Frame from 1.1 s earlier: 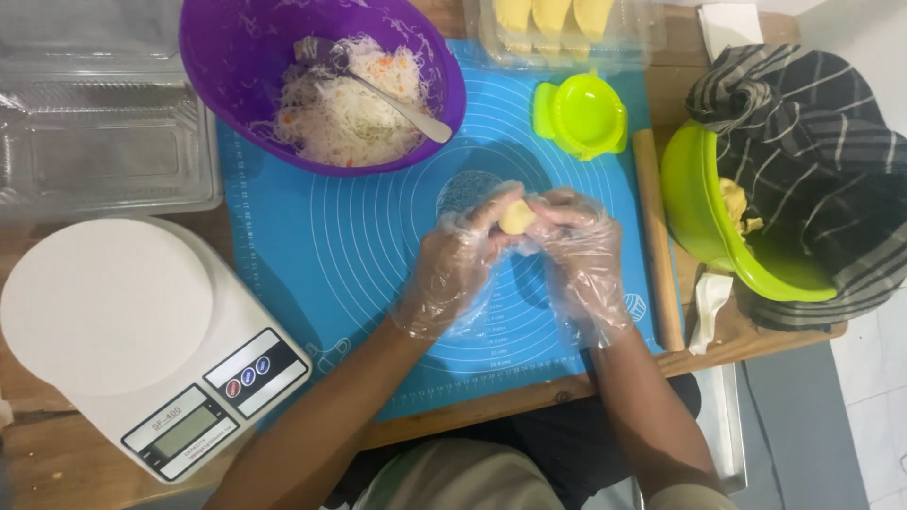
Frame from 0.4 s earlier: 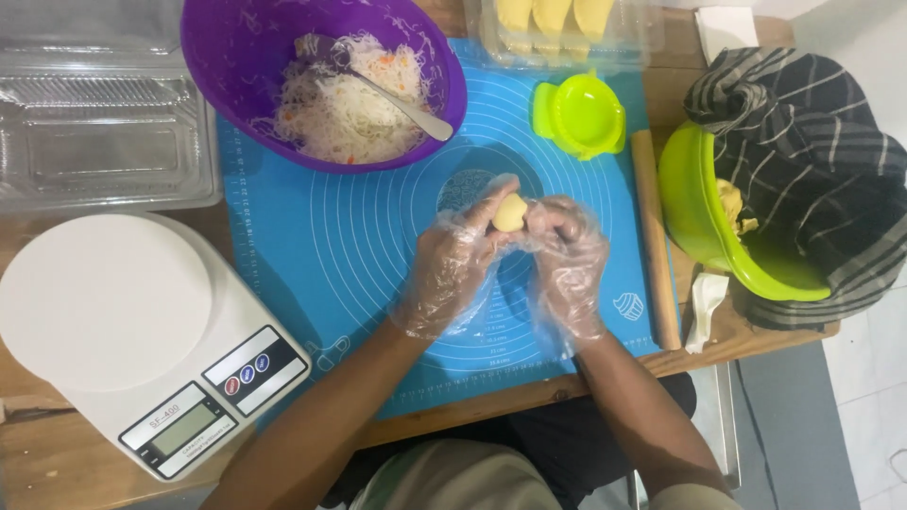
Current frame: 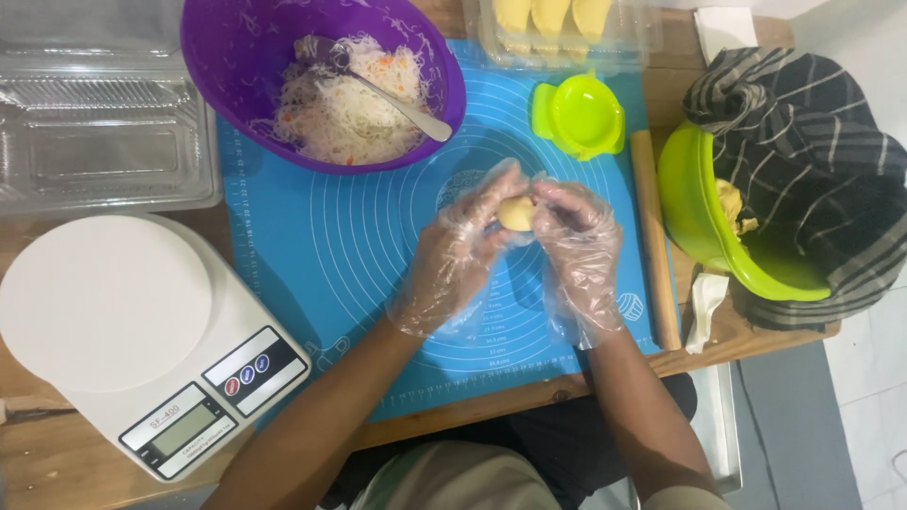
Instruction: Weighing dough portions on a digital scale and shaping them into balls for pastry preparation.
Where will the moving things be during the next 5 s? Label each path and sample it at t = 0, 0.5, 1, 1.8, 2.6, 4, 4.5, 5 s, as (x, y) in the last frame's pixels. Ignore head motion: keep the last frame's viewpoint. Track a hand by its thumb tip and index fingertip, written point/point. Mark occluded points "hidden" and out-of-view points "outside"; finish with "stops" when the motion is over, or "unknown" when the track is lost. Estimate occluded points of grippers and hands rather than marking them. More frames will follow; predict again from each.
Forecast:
small yellow dough ball: (516, 214) (508, 222) (518, 228) (522, 220) (526, 214) (522, 203) (524, 214) (534, 218)
left hand: (513, 232)/(515, 172) (521, 237)/(522, 173) (530, 239)/(545, 189) (534, 235)/(539, 196) (548, 228)/(541, 194) (515, 227)/(517, 179) (514, 224)/(513, 203) (531, 226)/(528, 210)
right hand: (525, 213)/(539, 191) (512, 215)/(524, 199) (521, 212)/(529, 216) (519, 204)/(531, 197) (502, 237)/(541, 201) (506, 213)/(538, 192) (496, 225)/(527, 188) (507, 227)/(531, 201)

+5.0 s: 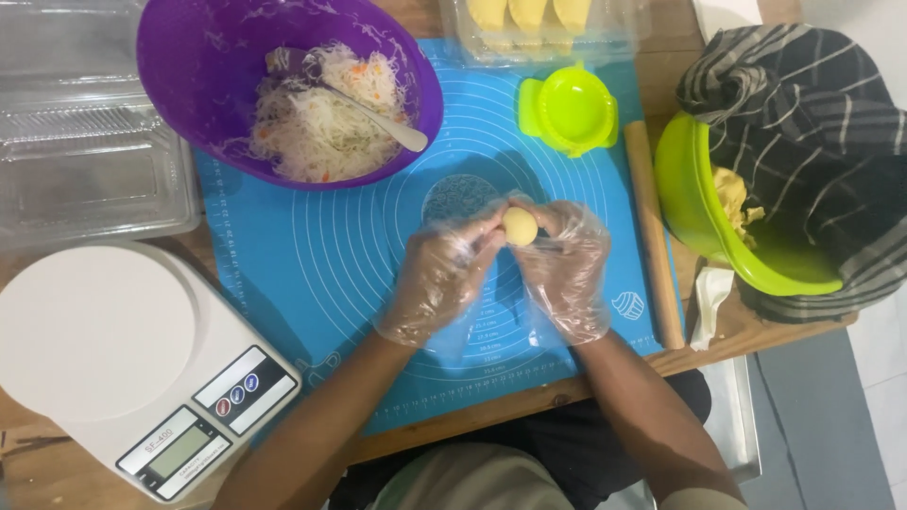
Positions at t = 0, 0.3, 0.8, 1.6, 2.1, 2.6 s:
small yellow dough ball: (519, 225) (515, 226) (488, 207) (494, 223) (490, 228) (487, 230)
left hand: (514, 236)/(511, 218) (515, 240)/(509, 206) (472, 223)/(473, 199) (483, 214)/(481, 201) (482, 206)/(477, 233) (472, 215)/(477, 216)
right hand: (492, 235)/(515, 207) (499, 236)/(517, 225) (478, 235)/(512, 175) (475, 234)/(508, 195) (484, 238)/(500, 204) (476, 243)/(494, 206)

